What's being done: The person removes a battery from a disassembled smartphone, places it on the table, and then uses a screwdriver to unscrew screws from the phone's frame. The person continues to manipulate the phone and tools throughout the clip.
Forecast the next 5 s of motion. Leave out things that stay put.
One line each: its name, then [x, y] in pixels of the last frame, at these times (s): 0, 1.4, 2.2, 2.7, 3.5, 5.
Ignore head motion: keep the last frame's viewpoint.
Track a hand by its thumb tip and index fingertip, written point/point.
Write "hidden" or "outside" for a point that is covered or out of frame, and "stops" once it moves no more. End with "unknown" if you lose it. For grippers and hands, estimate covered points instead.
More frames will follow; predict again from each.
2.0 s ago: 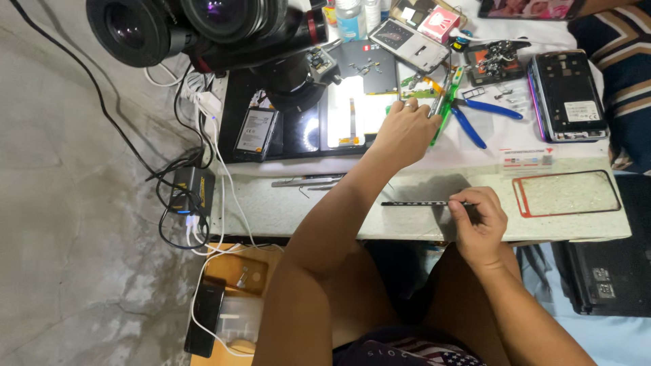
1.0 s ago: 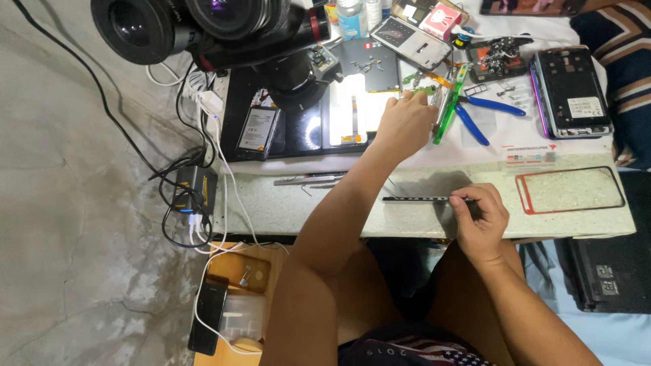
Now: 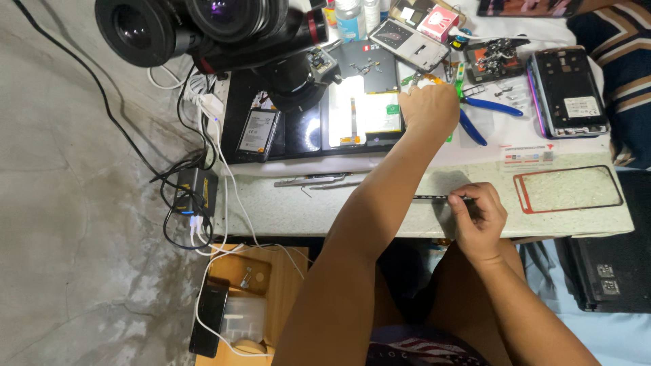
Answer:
black phone screen panel: [431, 197] [429, 197] [571, 139] outside [633, 83] outside
silver metal precision knife: hidden [347, 208] [465, 133] outside [562, 71] [638, 3]
left hand: [448, 94]/[449, 99] [373, 207]/[365, 203] [513, 118]/[506, 112] outside [634, 45]/[627, 36] outside
right hand: [450, 192]/[456, 192] [439, 197]/[445, 188] [600, 120]/[607, 97] outside outside outside

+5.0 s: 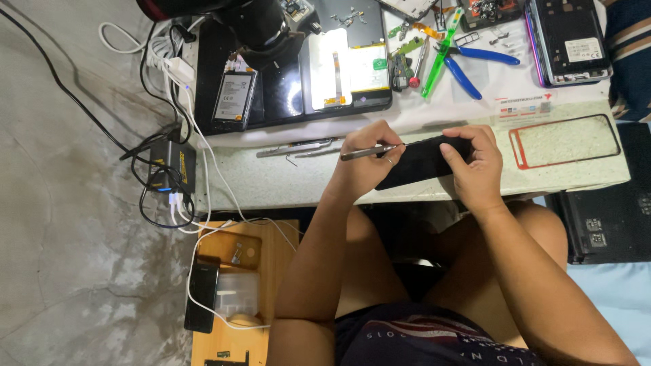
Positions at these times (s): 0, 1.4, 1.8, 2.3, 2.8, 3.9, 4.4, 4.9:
black phone screen panel: [424, 161] [446, 143] [461, 126] [486, 100] [503, 86] [508, 82] [503, 72] [500, 68]
silver metal precision knife: [373, 151] [372, 160] [396, 159] [429, 128] [449, 111] [487, 79] [426, 102] [446, 87]
left hand: [404, 148]/[394, 146] [407, 147]/[397, 142] [425, 135]/[414, 132] [453, 103]/[450, 100] [469, 81]/[469, 81] [520, 70]/[516, 63] [463, 88]/[449, 84] [491, 77]/[483, 69]
right hand: [442, 147]/[447, 135] [454, 127]/[470, 120] [470, 109]/[486, 102] [495, 82]/[513, 76] [512, 72]/[532, 67] [529, 59]/[524, 65] [548, 62]/[539, 66] [482, 103]/[531, 43]

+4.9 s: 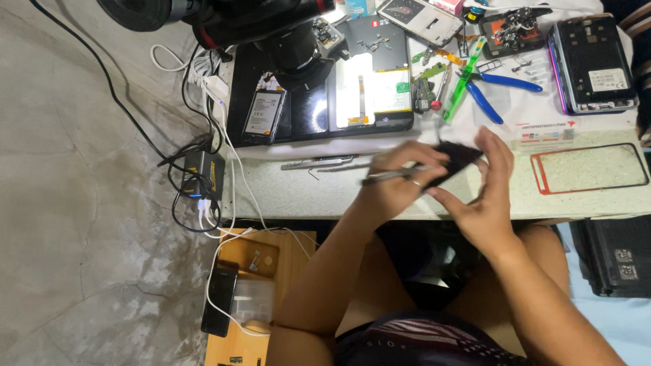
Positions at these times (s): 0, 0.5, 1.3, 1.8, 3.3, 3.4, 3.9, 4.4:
black phone screen panel: [453, 163] [440, 180] [426, 183] [429, 180] [412, 194] [411, 198] [403, 205] [397, 204]
silver metal precision knife: [400, 174] [366, 174] [358, 188] [362, 188] [369, 211] [372, 213] [354, 221] [346, 193]
left hand: [443, 170]/[435, 163] [400, 172]/[390, 167] [389, 179]/[380, 175] [393, 179]/[384, 174] [394, 196]/[392, 196] [397, 201]/[395, 199] [380, 209]/[377, 202] [378, 200]/[367, 193]
right hand: [439, 190]/[482, 145] [447, 174]/[484, 155] [432, 173]/[465, 148] [433, 170]/[466, 144] [425, 182]/[440, 176] [425, 184]/[437, 179] [413, 191]/[431, 184] [401, 195]/[429, 184]

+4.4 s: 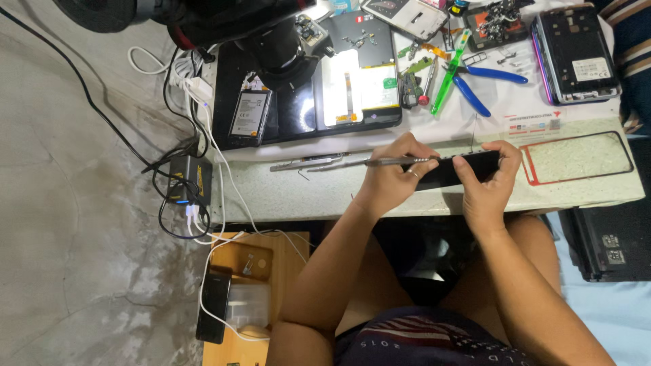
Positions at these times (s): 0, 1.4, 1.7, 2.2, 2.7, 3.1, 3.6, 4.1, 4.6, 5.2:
black phone screen panel: [451, 171] [432, 192] [432, 185] [409, 221] [404, 219] [415, 194] [408, 188] [390, 184] [396, 183] [401, 185]
silver metal precision knife: [401, 161] [379, 163] [382, 178] [384, 214] [340, 231] [353, 201] [335, 190] [327, 203] [342, 210] [349, 213]
left hand: [438, 164]/[425, 158] [417, 178]/[403, 172] [413, 182]/[401, 177] [405, 195]/[400, 195] [380, 223]/[367, 219] [389, 191]/[376, 188] [374, 183]/[363, 179] [362, 186]/[349, 184] [376, 189]/[368, 189] [383, 192]/[376, 192]
right hand: [455, 160]/[486, 146] [441, 178]/[470, 164] [433, 177]/[466, 165] [420, 192]/[419, 181] [422, 190]/[422, 185] [412, 195]/[418, 182] [409, 191]/[407, 180] [394, 194]/[401, 167] [396, 192]/[405, 165] [400, 193]/[409, 168]

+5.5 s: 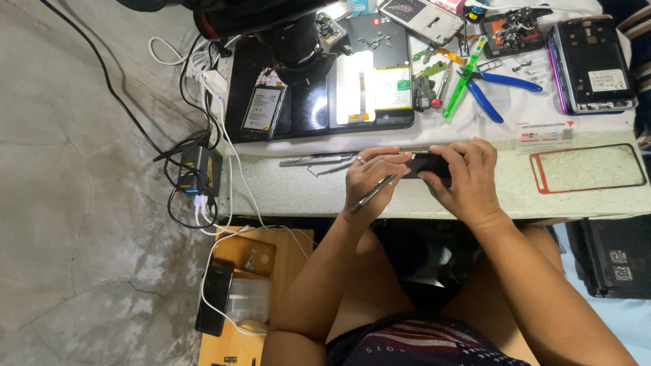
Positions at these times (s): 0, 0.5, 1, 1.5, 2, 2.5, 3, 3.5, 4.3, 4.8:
silver metal precision knife: [375, 190] [385, 178] [395, 169] [388, 145] [387, 171] [382, 137] [383, 135] [367, 177] [366, 191] [367, 198]
left hand: [410, 171]/[403, 170] [420, 167]/[412, 163] [428, 163]/[420, 157] [423, 154]/[409, 149] [415, 164]/[411, 157] [414, 152]/[401, 147] [415, 153]/[401, 147] [401, 167]/[393, 159] [383, 162]/[379, 160] [384, 165]/[381, 167]

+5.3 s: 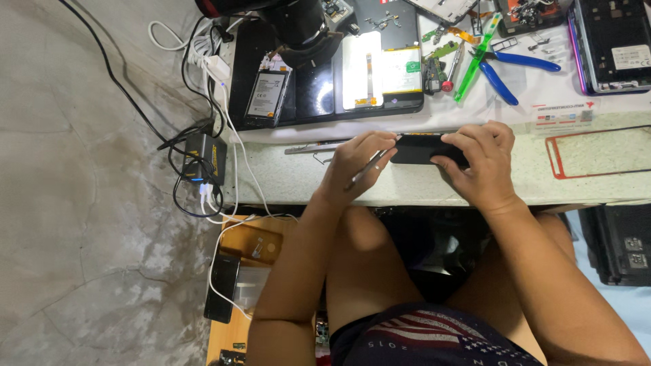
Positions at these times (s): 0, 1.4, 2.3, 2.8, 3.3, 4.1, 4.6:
black phone screen panel: [434, 147] [438, 132] stops
silver metal precision knife: [367, 168] [371, 151] [383, 163] [385, 145] [383, 99] [396, 130] [400, 84]
left hand: [394, 152]/[391, 145] [400, 135]/[394, 128] [411, 133]/[411, 131] [417, 131]/[415, 123] [415, 114]/[409, 111] [419, 122]/[421, 115] [418, 111]/[411, 106]
right hand: [434, 160]/[447, 138] [437, 146]/[450, 122] [438, 144]/[451, 120] stops

